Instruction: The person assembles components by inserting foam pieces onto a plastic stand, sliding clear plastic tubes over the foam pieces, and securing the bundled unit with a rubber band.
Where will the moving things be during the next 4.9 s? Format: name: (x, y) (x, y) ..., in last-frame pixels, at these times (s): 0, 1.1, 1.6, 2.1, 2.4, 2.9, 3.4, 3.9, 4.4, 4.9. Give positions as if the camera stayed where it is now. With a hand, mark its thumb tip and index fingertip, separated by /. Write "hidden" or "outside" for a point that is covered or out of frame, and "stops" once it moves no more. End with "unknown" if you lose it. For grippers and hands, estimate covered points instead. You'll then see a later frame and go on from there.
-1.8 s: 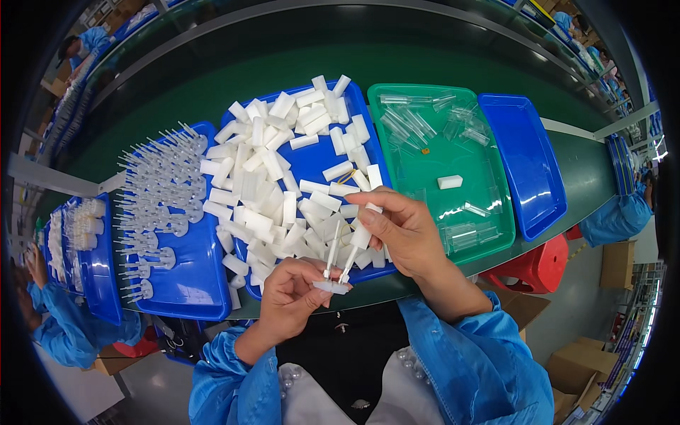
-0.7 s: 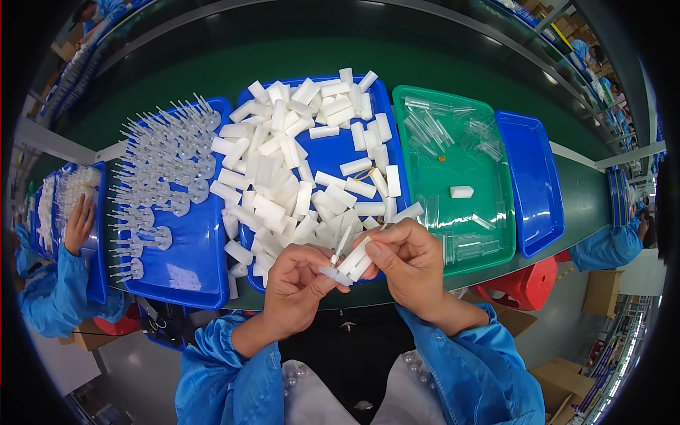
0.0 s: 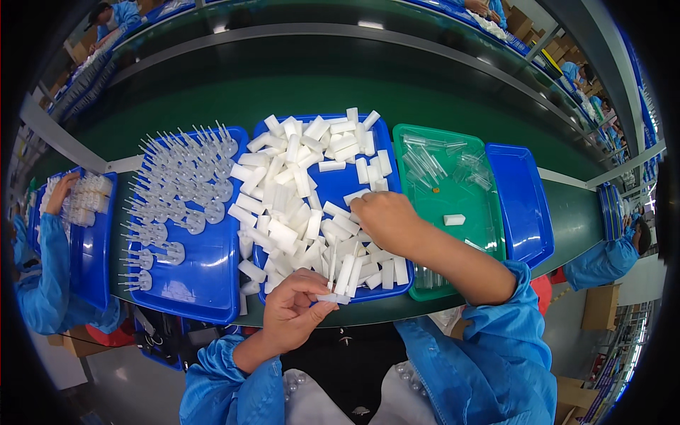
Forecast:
clear plastic pronged stand: (333, 297) (352, 305) (360, 308) (364, 309) (355, 306) (355, 310) (340, 298) (358, 296) stops
white foam piece: (347, 276) (370, 288) (372, 292) (374, 302) (375, 301) (376, 291) (348, 277) (371, 280) stops
white foam piece: (357, 197) (379, 248) (389, 262) (387, 284) (371, 295) (369, 291) (340, 276) hidden hidden hidden
white foam piece: (337, 210) (337, 210) (337, 210) (337, 210) (337, 210) (337, 210) (331, 196) (375, 228) (382, 236) (379, 242)
left hand: (331, 307)/(321, 291) (346, 311)/(354, 300) (354, 312)/(363, 305) (358, 316)/(365, 310) (350, 309)/(356, 294) (352, 316)/(356, 302) (339, 304)/(343, 296) (345, 308)/(368, 302) stops
right hand: (367, 217)/(362, 212) (389, 254)/(390, 244) (400, 260)/(398, 250) (399, 278)/(399, 269) (388, 288)/(387, 281) (354, 207)/(349, 199) (342, 205)/(337, 191) (378, 227)/(362, 202) (385, 239)/(367, 207) (379, 248)/(376, 218)

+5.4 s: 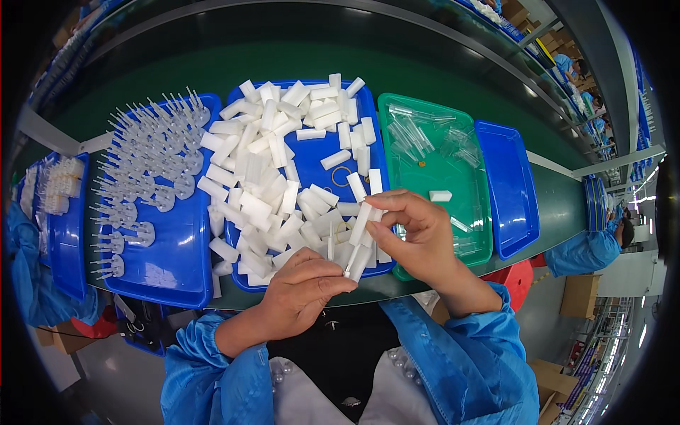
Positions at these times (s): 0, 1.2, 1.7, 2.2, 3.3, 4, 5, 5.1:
clear plastic pronged stand: (346, 276) (331, 278) (322, 284) (320, 280) (330, 279) (333, 284) (330, 289) (324, 287)
white foam piece: (364, 224) (345, 259) (327, 258) (327, 253) (346, 260) (351, 267) (354, 273) (352, 276)
white foam piece: (336, 159) (336, 159) (336, 159) (328, 164) (343, 216) (352, 225) (346, 257) (343, 261)
left hand: (337, 291)/(354, 282) (332, 280)/(326, 265) (321, 288)/(311, 273) (319, 287)/(318, 273) (329, 289)/(337, 279) (330, 294)/(338, 283) (328, 293)/(333, 282) (327, 292)/(323, 272)
right hand: (369, 227)/(367, 199) (361, 251)/(350, 238) (356, 177)/(349, 168) (341, 157)/(335, 154) (365, 222)/(360, 214) (377, 233)/(370, 225) (366, 262)/(363, 251) (364, 267)/(362, 255)

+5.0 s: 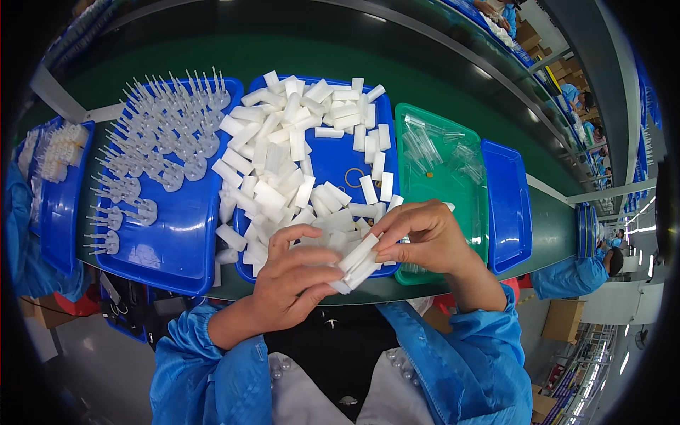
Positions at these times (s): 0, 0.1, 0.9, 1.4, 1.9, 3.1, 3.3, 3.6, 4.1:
clear plastic pronged stand: (339, 285) (334, 282) (339, 291) (334, 284) (335, 284) (352, 294) stops
white foam piece: (358, 254) (355, 257) (355, 271) (348, 262) (349, 262) (368, 278) (369, 279) stops
white foam piece: (329, 133) (329, 133) (329, 133) (326, 145) (333, 158) (381, 238) (385, 240) (387, 241) (382, 249)
left hand: (335, 289)/(343, 278) (335, 288)/(335, 267) (339, 299)/(337, 287) (333, 293)/(332, 281) (333, 292)/(334, 281) (346, 306)/(354, 294) (348, 309)/(355, 297) stops
right hand: (377, 261)/(376, 249) (375, 265)/(374, 253) (353, 148)/(351, 136) (337, 148)/(333, 139) (345, 160)/(340, 152) (403, 252)/(394, 236) (404, 257)/(397, 241) (404, 257)/(401, 241) (400, 261)/(395, 246)

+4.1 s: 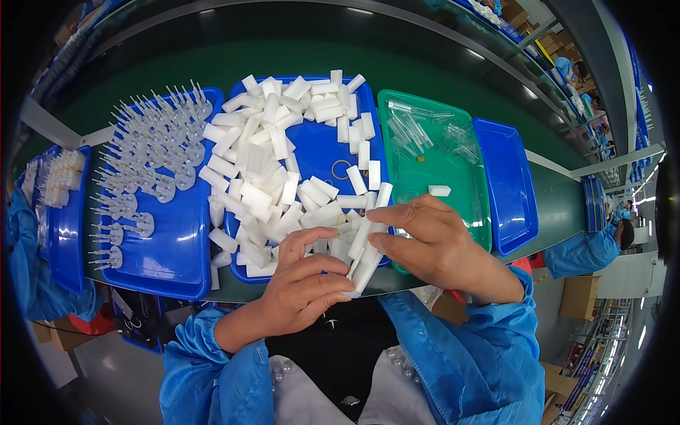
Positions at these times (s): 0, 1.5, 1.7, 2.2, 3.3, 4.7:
clear plastic pronged stand: (351, 290) (341, 260) (335, 256) (335, 258) (331, 241) (328, 244)
white foam piece: (365, 238) (370, 246) (359, 257) (358, 273) (348, 239) (351, 237)
clear plastic tube: hidden hidden hidden hidden (420, 191) (409, 208)
left hand: (347, 301)/(351, 286) (346, 277)/(355, 233) (350, 274)/(349, 244) (351, 272)/(341, 247) (346, 250)/(342, 231) (356, 248)/(355, 227)
right hand: (392, 250)/(384, 235) (377, 261)/(382, 243) (368, 270)/(375, 254) (462, 173)/(468, 152) (421, 204)/(420, 182) (413, 206)/(413, 171)

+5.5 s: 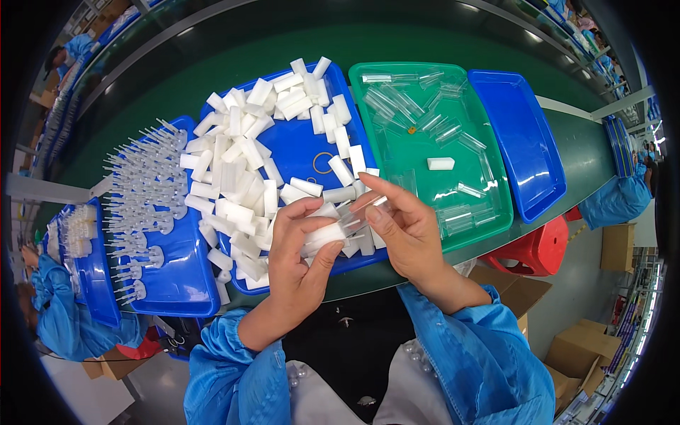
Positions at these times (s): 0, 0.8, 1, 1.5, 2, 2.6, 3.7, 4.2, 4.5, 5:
clear plastic pronged stand: (308, 243) (305, 245) (303, 243) (298, 246) (299, 248) (309, 248) (305, 259) (305, 251) (311, 254) (322, 258)
white foam piece: (326, 235) (323, 236) (320, 234) (315, 235) (315, 238) (325, 241) (325, 252) (326, 244) (332, 249) (343, 255)
clear plastic tube: (364, 210) (359, 216) (357, 216) (354, 217) (346, 223) (352, 221) (347, 245) (348, 240) (352, 240) (355, 254)
left hand: (340, 244)/(331, 224) (339, 244)/(326, 225) (336, 242)/(323, 224) (326, 240)/(317, 224) (323, 238)/(321, 227) (339, 246)/(329, 229) (333, 259)/(292, 205) (338, 255)/(329, 227) unknown
right hand: (369, 214)/(361, 177) (365, 217)/(353, 187) (362, 220)/(353, 189) (358, 222)/(349, 199) (356, 227)/(351, 206) (363, 225)/(357, 203) (340, 249)/(339, 231) (353, 252)/(342, 220) (356, 252)/(346, 226) (374, 259)/(364, 243)

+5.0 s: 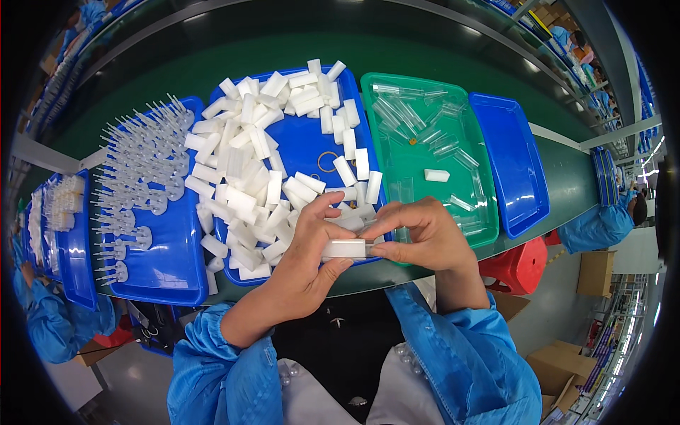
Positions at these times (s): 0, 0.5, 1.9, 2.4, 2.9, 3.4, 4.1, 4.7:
clear plastic pronged stand: (324, 250) (352, 254) (329, 222) (329, 242) (322, 231) (306, 216) (312, 221) (312, 221)
white foam piece: (345, 249) (364, 252) (352, 215) (344, 238) hidden hidden hidden hidden
clear plastic tube: (357, 249) (370, 252) (359, 214) (349, 237) (338, 226) (323, 209) (330, 216) (330, 218)
clear plastic tube: hidden hidden hidden hidden hidden (399, 125) (385, 184) (360, 192)
left hand: (352, 259)/(353, 235) (357, 261)/(362, 241) (356, 238)/(351, 200) (353, 253)/(351, 227) (351, 239)/(343, 216) (338, 220)/(330, 196) (338, 226)/(335, 203) (340, 224)/(334, 200)
right hand: (374, 254)/(367, 238) (385, 255)/(382, 244) (377, 235)/(378, 214) (367, 259)/(367, 244) (399, 125)/(401, 111) (402, 140)/(396, 122) (391, 192)/(389, 161) (375, 193)/(368, 160)

